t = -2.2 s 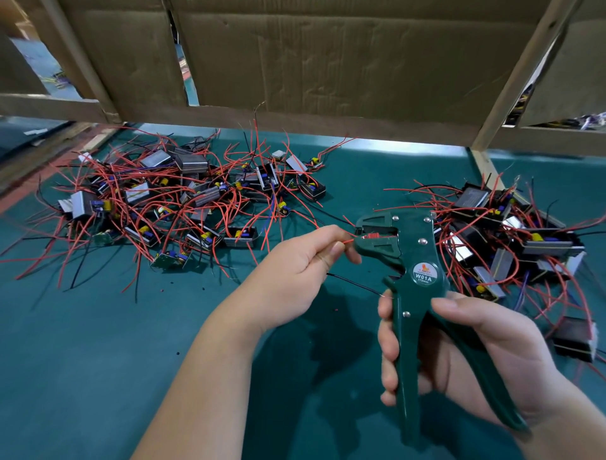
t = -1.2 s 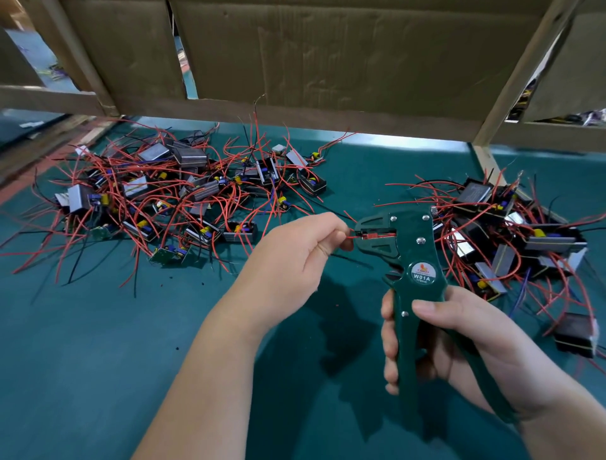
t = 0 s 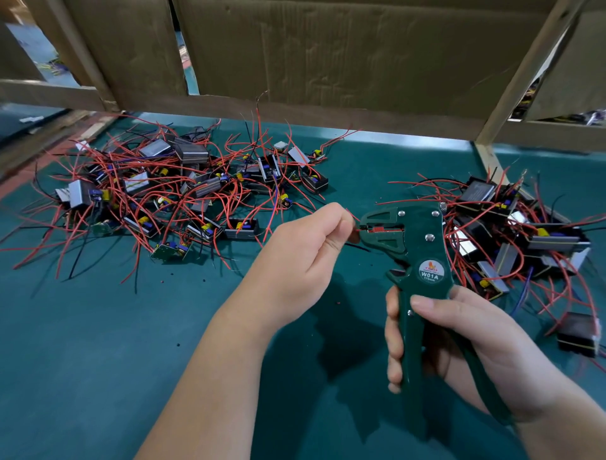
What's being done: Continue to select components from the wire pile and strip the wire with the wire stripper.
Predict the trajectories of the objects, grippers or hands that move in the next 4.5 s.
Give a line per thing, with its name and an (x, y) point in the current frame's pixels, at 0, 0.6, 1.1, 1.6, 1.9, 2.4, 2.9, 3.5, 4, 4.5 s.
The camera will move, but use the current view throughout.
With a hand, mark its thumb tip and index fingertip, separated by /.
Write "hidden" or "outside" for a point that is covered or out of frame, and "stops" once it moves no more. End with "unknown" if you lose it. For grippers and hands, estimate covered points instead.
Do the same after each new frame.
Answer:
green wire stripper: (425, 286) (451, 268) (459, 255) (438, 263) (442, 259) (452, 253) (448, 259) (390, 284) (463, 251) (546, 213)
black module with red and black leads: (352, 244) (332, 243) (302, 291) (357, 262) (354, 257) (355, 256) (307, 308) (382, 325) hidden hidden
left hand: (349, 221)/(343, 244) (322, 229)/(322, 249) (326, 212)/(334, 238) (359, 239)/(354, 266) (351, 235)/(346, 260) (354, 234)/(348, 259) (351, 222)/(359, 234) (305, 195)/(312, 193) (260, 203)/(271, 201) (235, 186)/(241, 160)
right hand: (420, 317)/(385, 318) (435, 274)/(423, 300) (444, 297)/(393, 258) (428, 300)/(375, 264) (431, 291)/(379, 254) (435, 285)/(393, 242) (431, 300)/(380, 252) (381, 327)/(343, 286) unknown

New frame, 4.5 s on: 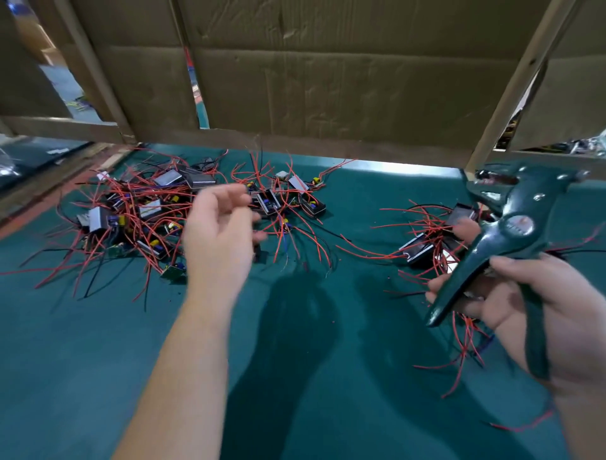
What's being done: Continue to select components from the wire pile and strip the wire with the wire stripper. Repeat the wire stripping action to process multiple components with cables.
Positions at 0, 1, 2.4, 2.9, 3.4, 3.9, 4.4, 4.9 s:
green wire stripper: (509, 239) (463, 261) (449, 270) (448, 270) (444, 272) stops
silver-sided module with wires: hidden hidden (201, 124) (224, 147) (232, 154) hidden hidden hidden
component with purple wires: hidden hidden hidden (191, 132) (194, 136) (158, 137) (145, 156) hidden
left hand: (238, 213)/(243, 191) (195, 166)/(209, 191) (179, 117)/(181, 119) (197, 150)/(204, 145) (205, 153)/(208, 147) (173, 81)/(182, 80) (143, 58)/(161, 85) (167, 216)/(167, 219)
right hand: (491, 268)/(470, 238) (444, 282)/(425, 260) (437, 292)/(412, 271) (439, 293)/(410, 267) (437, 293)/(411, 268) (439, 294)/(410, 269) (435, 288)/(416, 269) (434, 288)/(412, 273)

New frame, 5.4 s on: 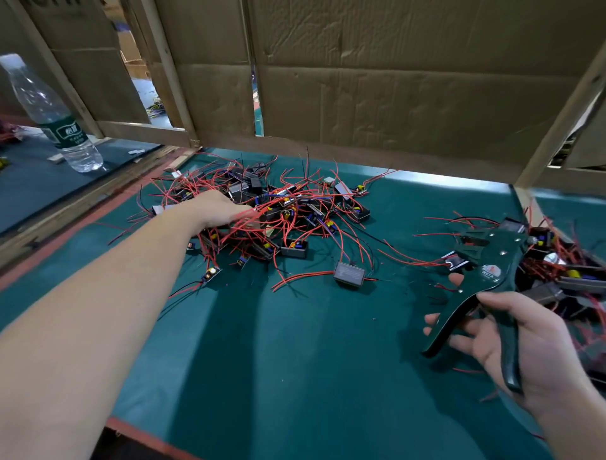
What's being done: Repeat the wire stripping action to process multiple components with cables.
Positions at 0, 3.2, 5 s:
green wire stripper: (486, 283) (443, 309) hidden
left hand: (259, 209)/(238, 216) (382, 259)/(377, 267) unknown
right hand: (476, 295)/(453, 277) (408, 296)/(387, 313) unknown

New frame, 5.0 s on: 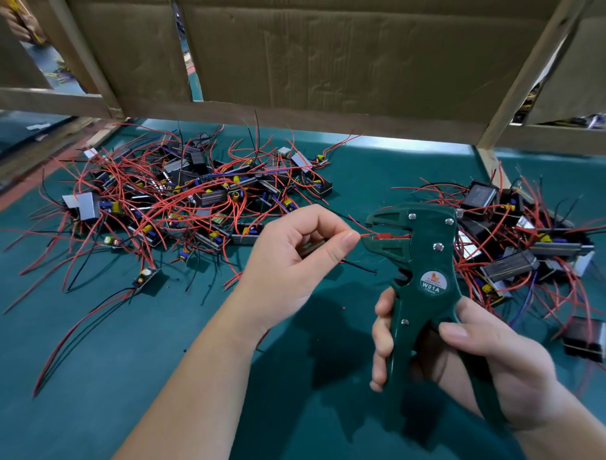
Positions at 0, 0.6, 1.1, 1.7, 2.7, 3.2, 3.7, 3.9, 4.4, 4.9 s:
green wire stripper: hidden (429, 309) (429, 305) (430, 303) (464, 267) hidden hidden hidden (433, 288) (464, 271)
slim module with long red leads: hidden (309, 255) (313, 254) (310, 254) (317, 264) hidden hidden hidden (329, 266) (304, 256)

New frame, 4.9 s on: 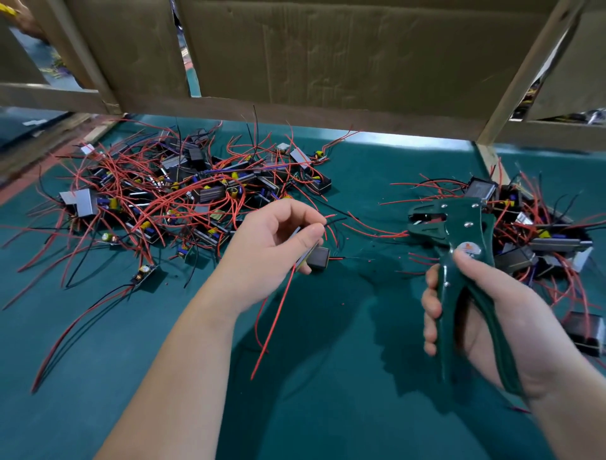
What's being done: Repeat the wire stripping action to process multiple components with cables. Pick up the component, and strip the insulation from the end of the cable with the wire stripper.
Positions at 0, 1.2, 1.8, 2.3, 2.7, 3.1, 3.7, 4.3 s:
green wire stripper: (463, 267) (548, 216) (543, 219) (506, 230) (542, 229) (508, 248) (435, 258) (434, 259)
slim module with long red leads: (303, 252) (514, 193) hidden hidden hidden hidden hidden hidden
gray box module with red leads: (318, 257) hidden (321, 252) (340, 220) (338, 208) (311, 203) (317, 223) (348, 270)
left hand: (319, 230)/(323, 226) (334, 211)/(332, 179) (308, 260)/(328, 231) (348, 235)/(344, 210) (336, 212)/(345, 220) (300, 192)/(330, 199) (306, 196)/(332, 190) (378, 257)/(382, 266)
right hand: (451, 257)/(426, 289) (496, 233)/(492, 216) (502, 231)/(500, 196) (470, 247)/(471, 226) (501, 252)/(491, 202) (465, 277)/(434, 221) (450, 246)/(378, 253) (413, 278)/(376, 253)

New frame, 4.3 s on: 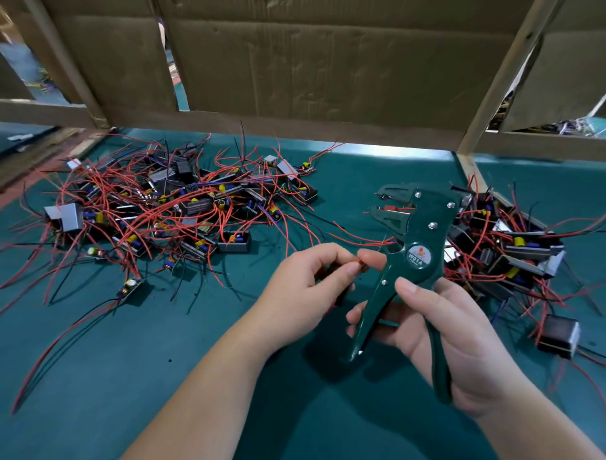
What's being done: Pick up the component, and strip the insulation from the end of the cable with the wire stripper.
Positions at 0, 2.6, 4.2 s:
green wire stripper: (412, 267) (393, 312) (418, 282)
gray box module with red leads: (331, 280) (282, 267) (275, 251)
left hand: (359, 266)/(364, 274) (318, 276)/(322, 276) (310, 257)/(311, 256)
right hand: (392, 286)/(358, 262) (377, 330)/(358, 356) (429, 297)/(379, 309)

